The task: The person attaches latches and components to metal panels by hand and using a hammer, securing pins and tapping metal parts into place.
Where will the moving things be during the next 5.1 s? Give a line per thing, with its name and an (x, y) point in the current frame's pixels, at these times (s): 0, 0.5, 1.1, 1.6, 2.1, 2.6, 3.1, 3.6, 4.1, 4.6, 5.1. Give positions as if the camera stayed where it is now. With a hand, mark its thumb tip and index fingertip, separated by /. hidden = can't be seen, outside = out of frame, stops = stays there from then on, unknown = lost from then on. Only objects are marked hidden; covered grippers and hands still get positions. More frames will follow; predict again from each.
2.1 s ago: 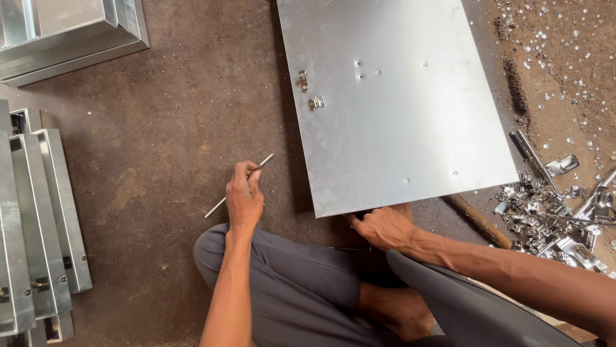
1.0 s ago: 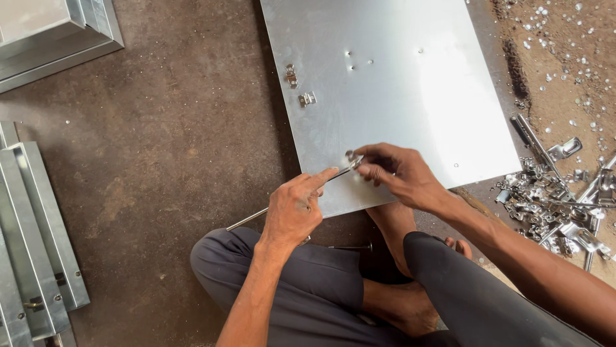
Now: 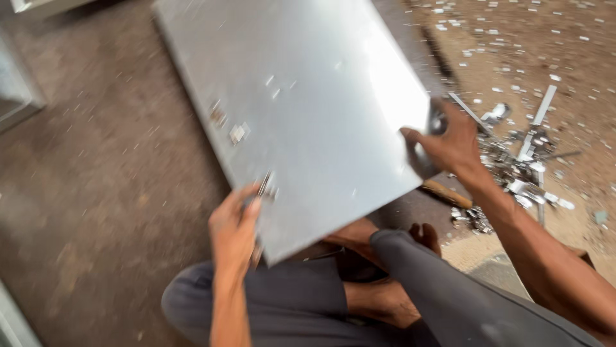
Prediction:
sheet metal door panel: (303, 101) (301, 149) stops
steel latch bolt rod with hasp: (245, 214) (256, 220) (276, 185) (272, 192) (272, 195) (276, 207) (279, 213) (286, 158) (304, 154) (296, 152) (265, 172)
small shiny latch guide bracket: (268, 188) (293, 182) (307, 163) (311, 160) (310, 164) (318, 179) (331, 195) (338, 131) (359, 129) (350, 123) (283, 160)
small rivet pin: hidden hidden hidden (476, 98) (477, 94) (479, 106) (481, 116) hidden hidden hidden hidden
left hand: (256, 213)/(259, 197) (279, 195)/(285, 174) (303, 173)/(306, 158) (316, 168)/(308, 154) (309, 169)/(304, 160) (318, 185)/(313, 177) (330, 197)/(326, 188) (336, 129)/(334, 123) (349, 128)/(351, 129) (345, 121)/(345, 121) (279, 166)/(277, 159)
right hand: (405, 135)/(426, 109) (458, 134)/(463, 127) (475, 124)/(479, 133) (460, 93)/(463, 93) (470, 89)/(472, 90) (463, 109)/(472, 114) (459, 115)/(466, 117) (455, 118)/(458, 121) (444, 117)/(449, 120) (436, 114)/(441, 118) (410, 116)/(417, 118)

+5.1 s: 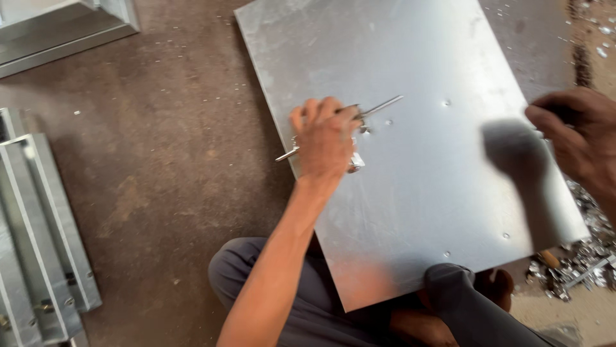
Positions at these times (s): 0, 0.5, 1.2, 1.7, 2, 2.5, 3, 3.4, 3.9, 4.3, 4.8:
sheet metal door panel: (404, 130) (404, 130) (404, 130) (404, 130) (404, 130) (404, 130) (404, 130) (404, 118) outside (552, 114) (415, 124)
steel latch bolt rod with hasp: (339, 128) (328, 137) (329, 136) (330, 135) (326, 134) (330, 130) (335, 129) (327, 120) (371, 157) (408, 188) (458, 229)
small shiny latch guide bracket: (362, 120) (370, 116) (370, 120) (370, 121) (363, 116) (367, 114) (372, 113) (371, 102) hidden hidden hidden
small rivet pin: hidden (369, 108) (375, 105) (380, 103) (383, 102) hidden hidden hidden hidden hidden hidden
left hand: (356, 125)/(357, 117) (365, 127)/(361, 118) (367, 128)/(360, 117) (367, 126)/(360, 112) (362, 123)/(361, 110) (366, 123)/(365, 112) (332, 139)/(318, 125) (330, 185)/(310, 139) outside outside (364, 223)/(379, 216)
right hand: (527, 110)/(531, 115) (375, 103)/(377, 101) (371, 103)/(380, 108) (372, 104)/(374, 101) (390, 100)/(384, 98) (378, 121)/(376, 129) (381, 125)/(382, 106) (384, 108)/(376, 101) (439, 152)/(430, 126) (410, 184)/(392, 169) (448, 170)/(418, 159)

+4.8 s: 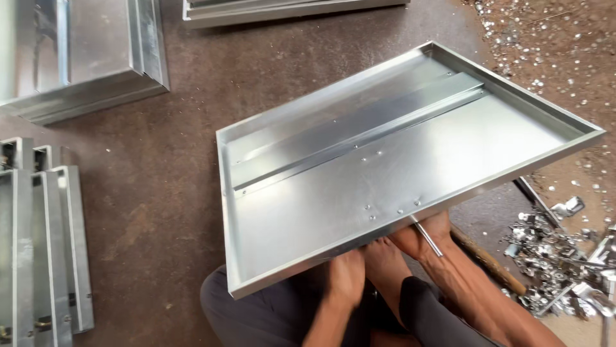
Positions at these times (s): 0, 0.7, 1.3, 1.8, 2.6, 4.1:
sheet metal door panel: (380, 159) (364, 128) (359, 124) (336, 133) (350, 124) (359, 130)
steel latch bolt rod with hasp: (426, 238) (377, 208) (383, 210) (384, 213) (388, 204) (404, 207)
wooden-handled hammer: (481, 256) (481, 256) (452, 200) (484, 245) (417, 141) (461, 117)
left hand: (351, 240)/(364, 234) (326, 163)/(338, 155) (324, 171)/(342, 161) (330, 180)/(346, 170) (331, 167)/(346, 157) (347, 166)/(361, 156)
right hand: (413, 195)/(393, 195) (377, 229)/(382, 175) (437, 202)/(449, 185) (514, 277)/(522, 281) (441, 192)/(441, 202) (453, 188)/(469, 167)

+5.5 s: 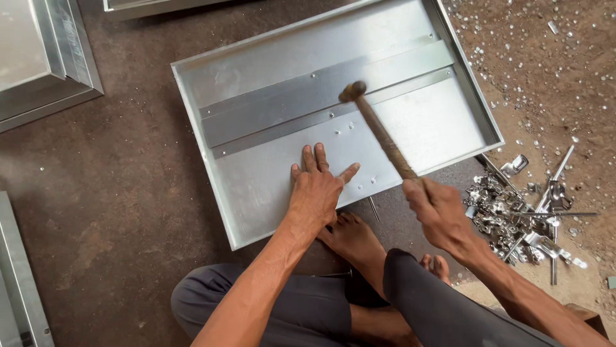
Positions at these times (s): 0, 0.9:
sheet metal door panel: (332, 120) (332, 100)
wooden-handled hammer: (383, 140) (421, 220)
left hand: (331, 206)/(359, 159) (325, 188)/(337, 165)
right hand: (409, 186)/(418, 208) (442, 249)/(445, 249)

